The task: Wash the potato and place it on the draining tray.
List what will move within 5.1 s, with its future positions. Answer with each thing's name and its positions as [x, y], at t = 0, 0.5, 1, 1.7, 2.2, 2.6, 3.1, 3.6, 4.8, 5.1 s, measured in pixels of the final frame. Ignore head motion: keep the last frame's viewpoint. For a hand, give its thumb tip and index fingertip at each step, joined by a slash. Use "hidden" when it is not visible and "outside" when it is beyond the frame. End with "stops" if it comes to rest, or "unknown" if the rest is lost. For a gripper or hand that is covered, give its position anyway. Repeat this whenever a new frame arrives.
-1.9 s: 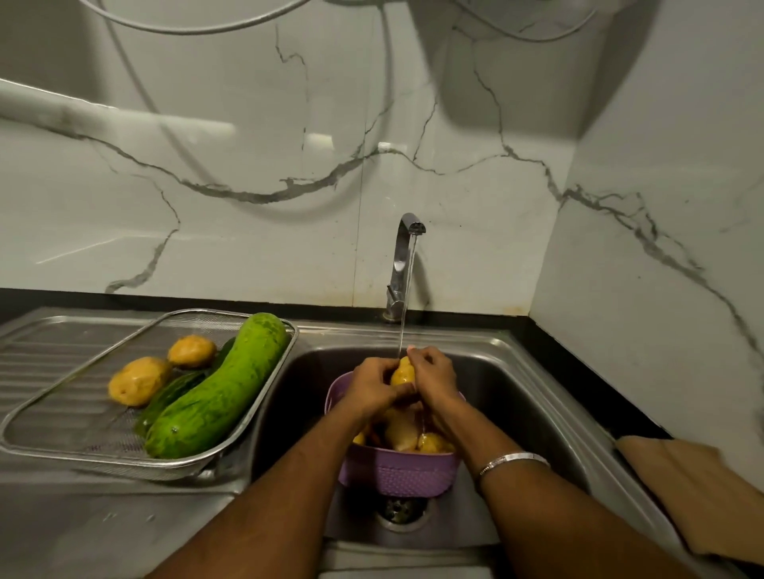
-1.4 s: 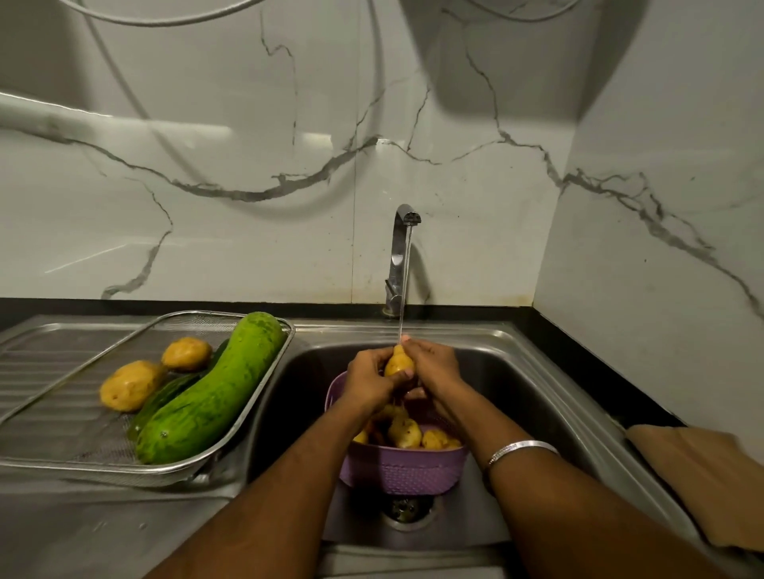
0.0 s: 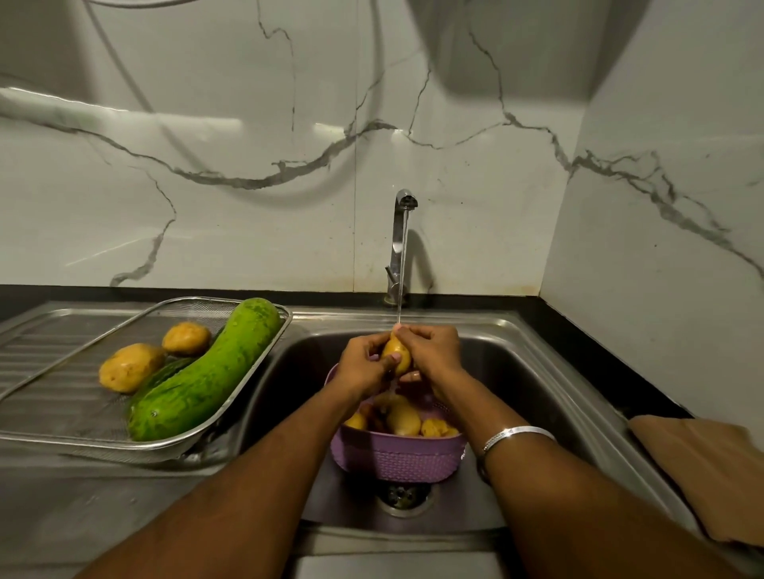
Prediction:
yellow potato: [396, 353] [399, 351] [395, 341] [394, 341] [389, 346] [389, 344] [378, 331] [384, 329] [387, 340] [382, 339]
left hand: [396, 358]/[399, 336] [402, 355]/[402, 331] [400, 347]/[394, 336] [391, 352]/[387, 321] [388, 354]/[381, 325] [388, 354]/[385, 324] [388, 325]/[388, 330] [394, 332]/[388, 318] [398, 340]/[396, 333] [389, 335]/[395, 344]

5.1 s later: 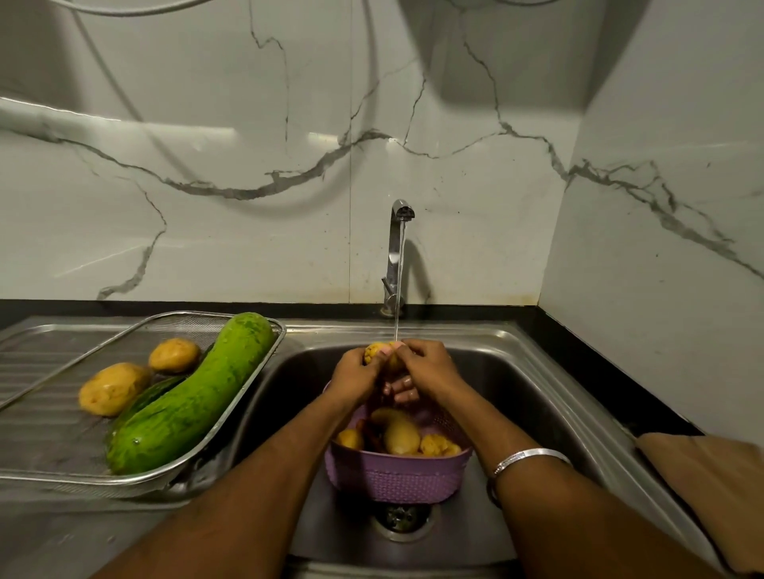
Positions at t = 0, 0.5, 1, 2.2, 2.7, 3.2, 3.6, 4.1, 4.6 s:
yellow potato: [378, 353] [383, 352] [388, 357] [388, 359] [386, 359] [390, 362] stops
left hand: [386, 349]/[392, 358] [393, 345]/[391, 353] [399, 357]/[392, 349] [399, 383]/[378, 359] [399, 383]/[376, 360] [401, 386]/[378, 362] [399, 386]/[381, 361] [398, 391]/[380, 362] [405, 396]/[380, 364]

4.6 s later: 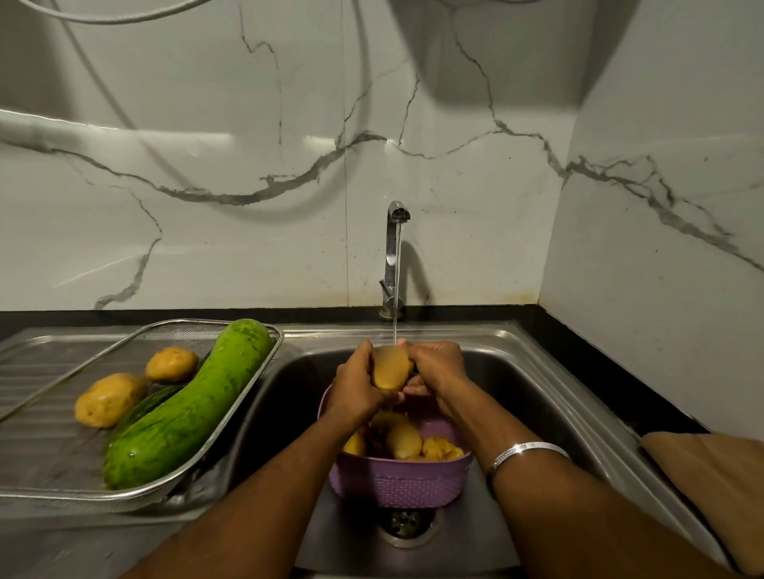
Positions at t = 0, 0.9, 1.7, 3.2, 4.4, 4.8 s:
left hand: [406, 399]/[380, 367] [403, 383]/[400, 356] [399, 388]/[392, 348] [400, 386]/[401, 359] [390, 360]/[392, 340] [396, 366]/[398, 359]

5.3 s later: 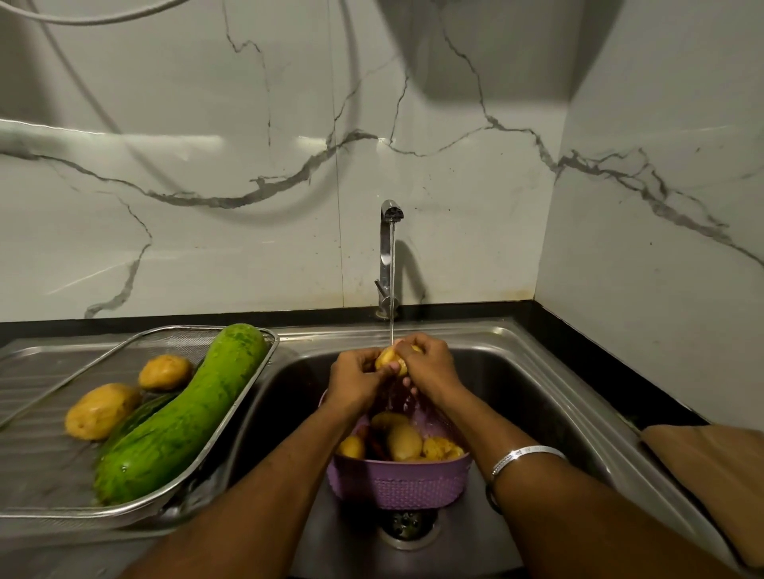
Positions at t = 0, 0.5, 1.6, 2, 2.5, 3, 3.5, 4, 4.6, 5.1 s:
yellow potato: [395, 359] [394, 369] [394, 371] [392, 372] [393, 374] [396, 374] [392, 381] [390, 377] [384, 369] [391, 371]
left hand: [394, 365]/[396, 357] [397, 369]/[398, 352] [397, 379]/[398, 357] [396, 380]/[396, 360] [396, 385]/[392, 362] [398, 378]/[399, 362] [394, 381]/[389, 367] [392, 378]/[386, 363] [383, 370]/[379, 353] [391, 383]/[386, 359]
right hand: [400, 342]/[396, 345] [400, 349]/[389, 350] [388, 352]/[395, 355] [395, 361]/[395, 357] [404, 365]/[396, 358] [393, 357]/[395, 362] [397, 361]/[391, 371] [399, 361]/[393, 365] [387, 359]/[386, 353] [393, 351]/[393, 351]

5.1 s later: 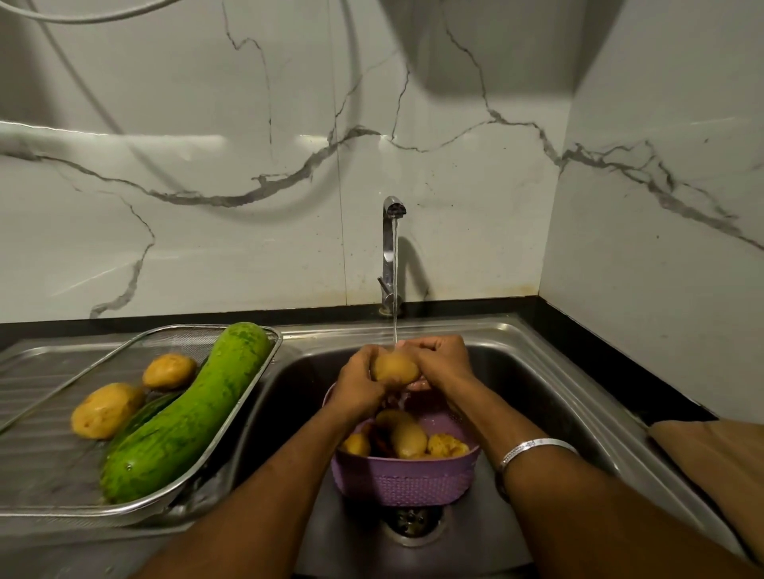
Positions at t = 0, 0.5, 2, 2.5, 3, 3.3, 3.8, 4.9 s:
left hand: [396, 380]/[390, 356] [392, 392]/[390, 357] [397, 367]/[389, 365] [404, 364]/[402, 353] [398, 369]/[397, 353] [399, 375]/[396, 353] [391, 354]/[402, 370] [380, 344]/[394, 352]
right hand: [397, 348]/[397, 348] [396, 358]/[397, 364] [400, 341]/[396, 343] [408, 332]/[405, 351] [401, 344]/[394, 348] [401, 346]/[395, 345] [394, 348]/[389, 339] [403, 346]/[399, 345]

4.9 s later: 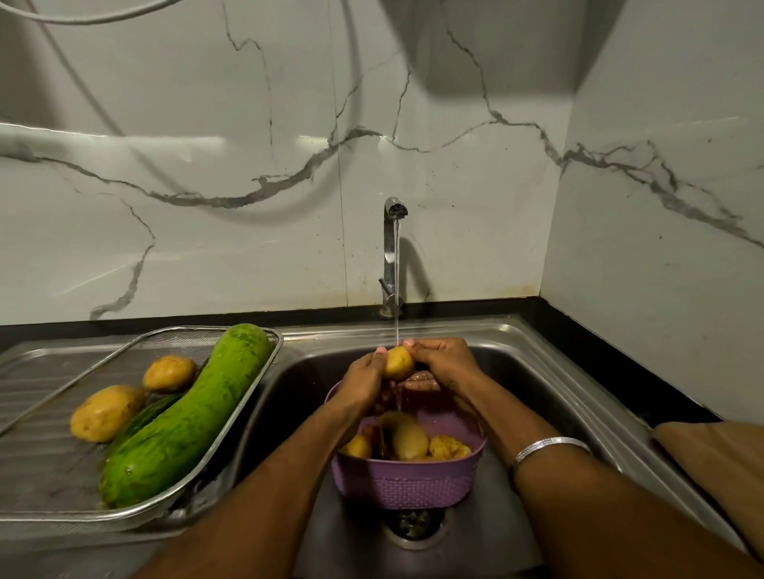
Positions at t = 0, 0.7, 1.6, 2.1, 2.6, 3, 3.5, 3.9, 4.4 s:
left hand: [380, 345]/[395, 354] [370, 342]/[389, 371] [363, 345]/[382, 374] [369, 340]/[398, 374] [381, 339]/[400, 347] [372, 335]/[404, 355] [368, 346]/[390, 374] [376, 337]/[396, 358] [377, 339]/[394, 360]
right hand: [404, 347]/[399, 347] [398, 343]/[392, 349] [386, 356]/[384, 344] [394, 327]/[395, 341] [394, 337]/[388, 333] [392, 339]/[394, 326] [394, 358]/[393, 344] [396, 344]/[395, 345] [404, 340]/[398, 347]

